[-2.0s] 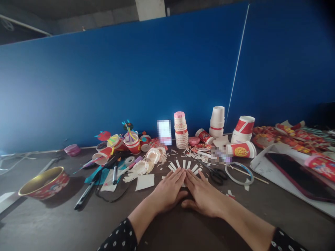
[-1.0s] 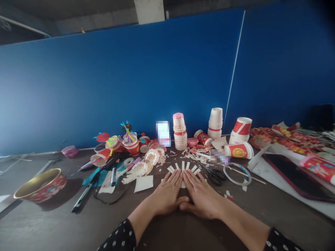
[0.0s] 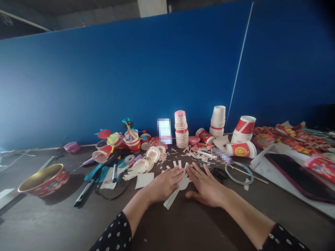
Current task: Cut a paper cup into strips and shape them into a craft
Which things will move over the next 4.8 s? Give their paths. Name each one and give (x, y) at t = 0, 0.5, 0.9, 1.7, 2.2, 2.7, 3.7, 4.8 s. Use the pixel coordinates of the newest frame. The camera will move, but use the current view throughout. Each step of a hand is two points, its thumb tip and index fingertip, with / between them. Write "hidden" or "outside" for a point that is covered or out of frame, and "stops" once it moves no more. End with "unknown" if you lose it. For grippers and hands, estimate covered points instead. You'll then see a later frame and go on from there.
left hand: (180, 186)/(187, 174) (184, 184)/(185, 174) (182, 186)/(184, 171) (180, 190)/(183, 172) (180, 190)/(183, 172) (177, 185)/(181, 184) (178, 192)/(179, 191) (180, 187)/(179, 191)
right hand: (186, 195)/(185, 169) (183, 200)/(181, 173) (184, 192)/(180, 173) (179, 206)/(179, 176) (186, 210)/(180, 184) (183, 204)/(181, 189) (183, 199)/(182, 195) (188, 191)/(184, 194)

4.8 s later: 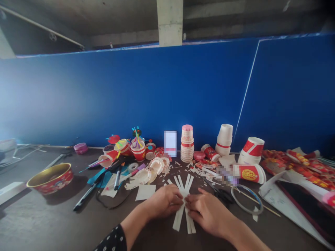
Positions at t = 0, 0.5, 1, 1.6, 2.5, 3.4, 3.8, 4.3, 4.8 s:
right hand: (191, 212)/(186, 215) (194, 201)/(189, 204) (194, 201)/(191, 201) (193, 202)/(190, 202) (189, 206)/(191, 205) (191, 205)/(192, 200) stops

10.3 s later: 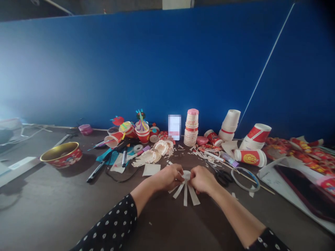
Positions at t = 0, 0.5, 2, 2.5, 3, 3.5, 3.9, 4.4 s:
bunch of white woven paper-cup crafts: (156, 153) (156, 153) (157, 152) (158, 151) (159, 153) (165, 151) stops
left hand: (182, 183)/(183, 186) (182, 184)/(182, 186) (150, 153)/(151, 147) (150, 145)/(151, 144) (158, 143)/(158, 142) (161, 150)/(164, 143) (164, 153)/(167, 148) (161, 146)/(165, 137)

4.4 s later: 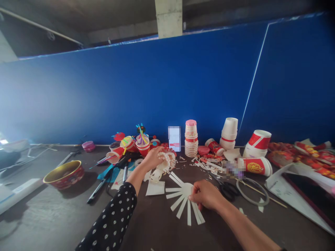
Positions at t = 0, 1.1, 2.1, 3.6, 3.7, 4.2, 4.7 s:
bunch of white woven paper-cup crafts: (164, 164) (169, 163) (165, 154) (164, 157) stops
left hand: (162, 159)/(165, 149) (169, 163)/(173, 150) (163, 154)/(161, 142) (186, 201)/(193, 198) (186, 201)/(193, 198) (186, 201)/(191, 200) (185, 199)/(187, 200)

